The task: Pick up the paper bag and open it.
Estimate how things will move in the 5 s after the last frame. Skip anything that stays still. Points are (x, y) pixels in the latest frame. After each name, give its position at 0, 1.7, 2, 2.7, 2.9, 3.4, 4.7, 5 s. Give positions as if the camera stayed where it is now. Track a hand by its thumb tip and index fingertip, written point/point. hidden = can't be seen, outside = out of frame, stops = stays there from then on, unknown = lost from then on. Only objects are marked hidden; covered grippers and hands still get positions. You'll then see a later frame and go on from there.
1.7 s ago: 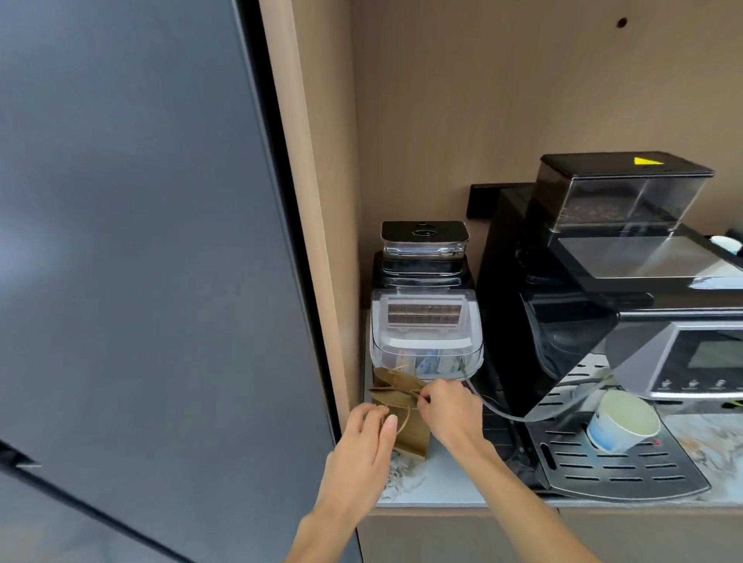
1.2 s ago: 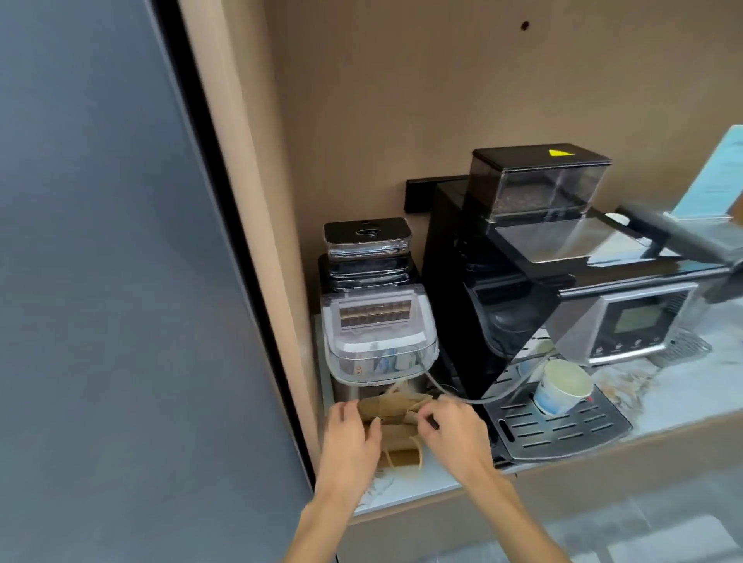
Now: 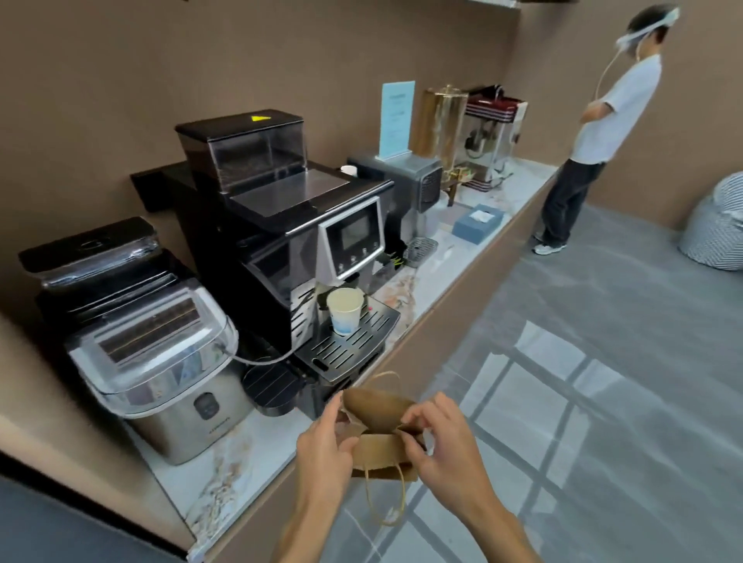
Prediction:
brown paper bag: (380, 439) (599, 352) (583, 328) (484, 270) (467, 254) (434, 246) (407, 237) (408, 235)
left hand: (353, 439)/(339, 389) (541, 334)/(554, 312) (526, 317)/(538, 292) (451, 271)/(444, 252) (442, 260)/(434, 244) (416, 258)/(399, 243) (397, 252)/(378, 238) (400, 248)/(380, 231)

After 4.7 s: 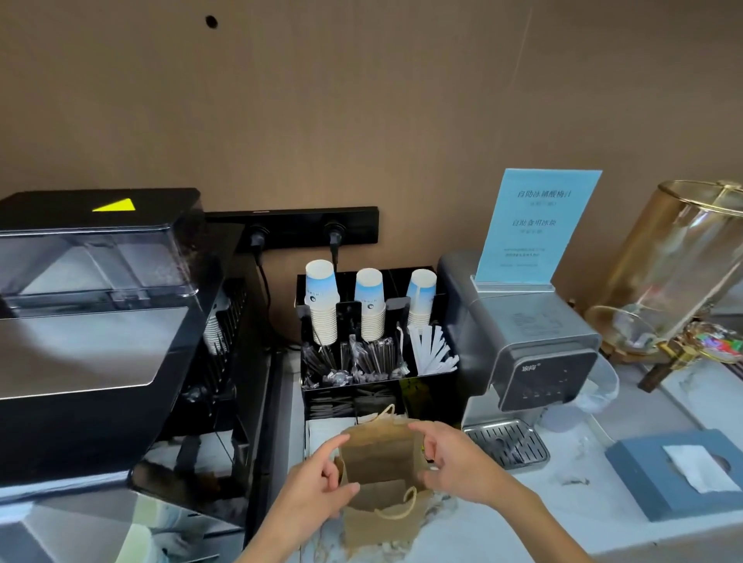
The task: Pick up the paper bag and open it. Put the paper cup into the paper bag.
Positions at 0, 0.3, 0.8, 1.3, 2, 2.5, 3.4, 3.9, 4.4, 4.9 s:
brown paper bag: (383, 482) (382, 483) (390, 474) (395, 472) (393, 475) (388, 477) (395, 475) (382, 484) stops
blue and white paper cup: (320, 282) (320, 282) (320, 282) (320, 282) (319, 283) (318, 267) (395, 298) (424, 445) (392, 444) (380, 465)
left hand: (357, 491)/(352, 435) (363, 488)/(353, 430) (376, 483)/(357, 424) (378, 485)/(358, 428) (376, 485)/(354, 429) (370, 484)/(350, 430) (371, 479)/(360, 425) (371, 487)/(359, 429) (373, 494)/(360, 429) (373, 497)/(358, 430)
right hand: (418, 473)/(404, 419) (418, 481)/(405, 427) (422, 469)/(408, 428) (411, 431)/(403, 411) (315, 282)/(321, 270) (312, 257)/(320, 254) (393, 336)/(402, 265) (432, 488)/(412, 378) (396, 473)/(396, 406) (396, 494)/(378, 441)

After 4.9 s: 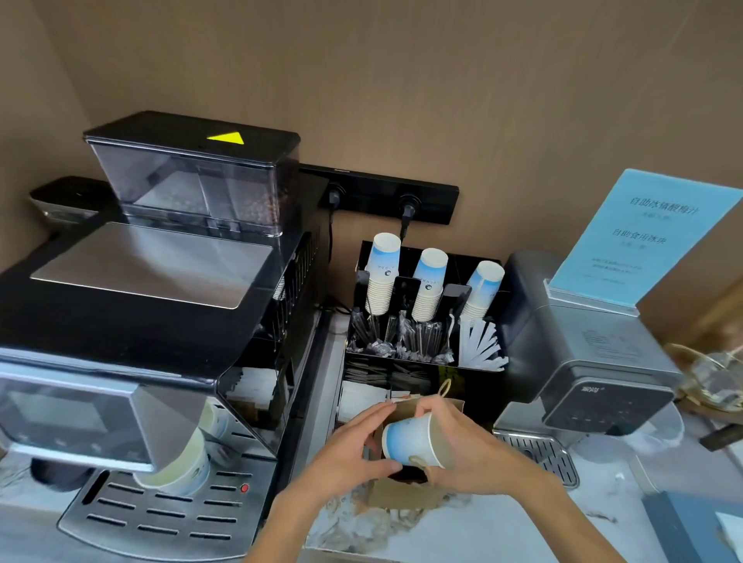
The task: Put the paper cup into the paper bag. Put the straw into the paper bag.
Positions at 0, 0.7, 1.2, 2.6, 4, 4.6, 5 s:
brown paper bag: (412, 461) (414, 458) (428, 458) (426, 447) stops
blue and white paper cup: (414, 441) (434, 451) hidden (406, 466) stops
wrapped black straw: hidden hidden hidden (412, 331) (435, 270) (475, 406) hidden
left hand: (399, 468)/(396, 403) (403, 467)/(399, 402) (410, 470)/(408, 403) (416, 461)/(409, 396) (424, 457)/(417, 395) (422, 457)/(418, 394) (420, 461)/(420, 395)
right hand: (424, 473)/(417, 418) (453, 471)/(429, 429) (406, 477)/(398, 443) (414, 330)/(408, 335) (490, 247)/(483, 251) (510, 367)/(504, 376) (417, 451)/(424, 460)

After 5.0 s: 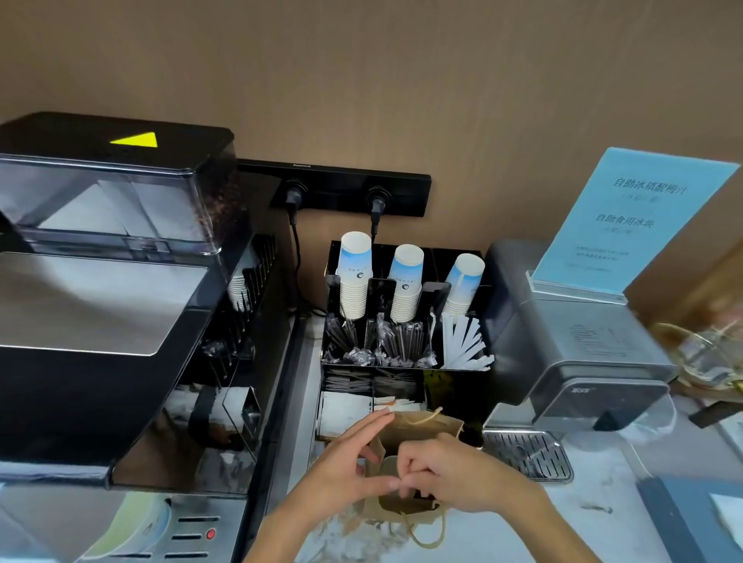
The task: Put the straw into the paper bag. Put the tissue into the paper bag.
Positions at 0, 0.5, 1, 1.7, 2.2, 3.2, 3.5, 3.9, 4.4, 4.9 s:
brown paper bag: (411, 467) (418, 475) (417, 476) (419, 483) (431, 477) (454, 475) (454, 475) (447, 489) (457, 482) (452, 480)
white tissue: (728, 515) (728, 515) (728, 515) (728, 515) (728, 515) (729, 515) (653, 472) (504, 460) (474, 487) (453, 491)
left hand: (403, 487)/(399, 411) (403, 498)/(401, 417) (403, 494)/(399, 416) (407, 496)/(400, 420) (416, 501)/(402, 420) (429, 488)/(417, 422) (430, 489)/(420, 425) (436, 493)/(422, 427) (445, 499)/(428, 430) (440, 495)/(424, 428)
right hand: (399, 476)/(406, 485) (397, 494)/(399, 501) (393, 494)/(398, 502) (451, 451)/(433, 435) (541, 468)/(535, 469) (722, 516)/(740, 511) (645, 470)/(636, 457) (500, 439)/(484, 434) (449, 458)/(443, 456) (442, 473)/(439, 462)

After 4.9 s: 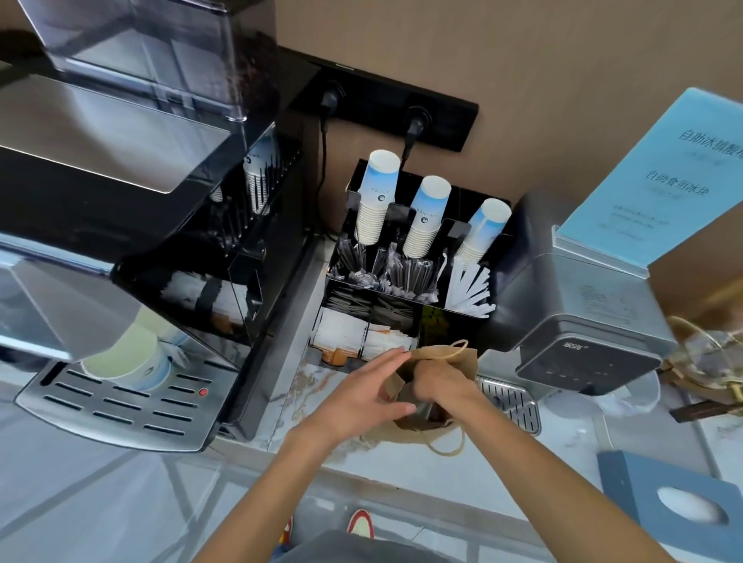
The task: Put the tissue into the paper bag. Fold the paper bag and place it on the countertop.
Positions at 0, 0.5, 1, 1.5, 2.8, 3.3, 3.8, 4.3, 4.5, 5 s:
brown paper bag: (427, 397) (433, 400) (438, 401) (427, 402) (400, 416) (399, 413) (391, 418) (382, 419) (379, 422) (383, 433)
blue and white paper cup: (401, 399) (401, 399) (401, 399) (415, 400) (395, 405) (391, 401) (389, 408) hidden hidden hidden
left hand: (413, 407)/(412, 349) (419, 409)/(419, 348) (396, 375)/(415, 346) (399, 428)/(408, 391) (379, 426)/(391, 388) (373, 429)/(383, 387) (368, 433)/(380, 391) (364, 412)/(374, 390) (353, 405)/(364, 406) (360, 418)/(367, 412)
right hand: (419, 395)/(418, 388) (425, 403)/(427, 398) (514, 388)/(510, 400) (438, 446)/(432, 410) (412, 460)/(415, 408) (401, 441)/(409, 398) (405, 460)/(405, 414) (401, 435)/(395, 418) (402, 436)/(395, 419) (409, 434)/(404, 424)

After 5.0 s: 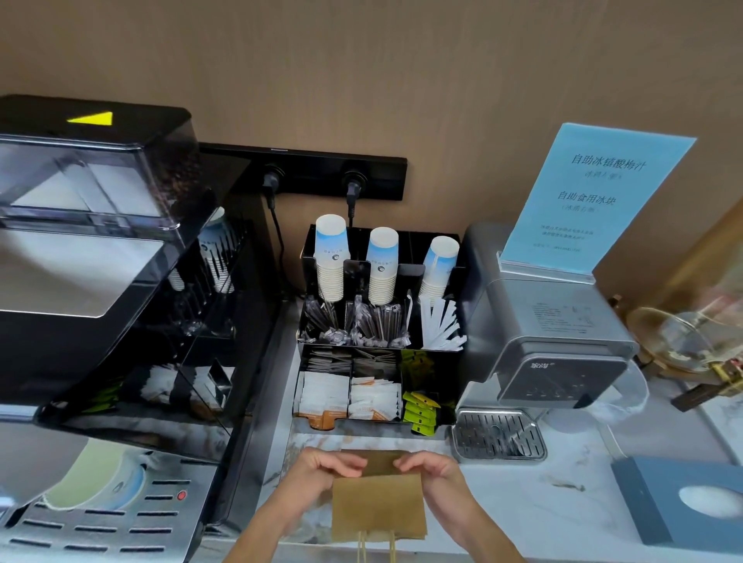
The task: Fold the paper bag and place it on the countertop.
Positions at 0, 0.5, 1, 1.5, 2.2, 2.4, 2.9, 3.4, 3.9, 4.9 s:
brown paper bag: (378, 497) (373, 483) (378, 481) (380, 481) (378, 482) (375, 486) (391, 463) (492, 515) outside outside
left hand: (352, 485)/(359, 477) (335, 482)/(358, 468) (337, 452)/(358, 452) (369, 483)/(371, 450) (364, 461)/(364, 455) (360, 463)/(359, 460) (375, 427)/(382, 421) (472, 460)/(476, 466) outside outside
right hand: (408, 491)/(400, 481) (410, 458)/(389, 464) (387, 502)/(392, 453) (389, 482)/(386, 455) (396, 471)/(386, 452) (394, 475)/(388, 460) (429, 445)/(431, 460) (545, 490)/(524, 486) outside outside

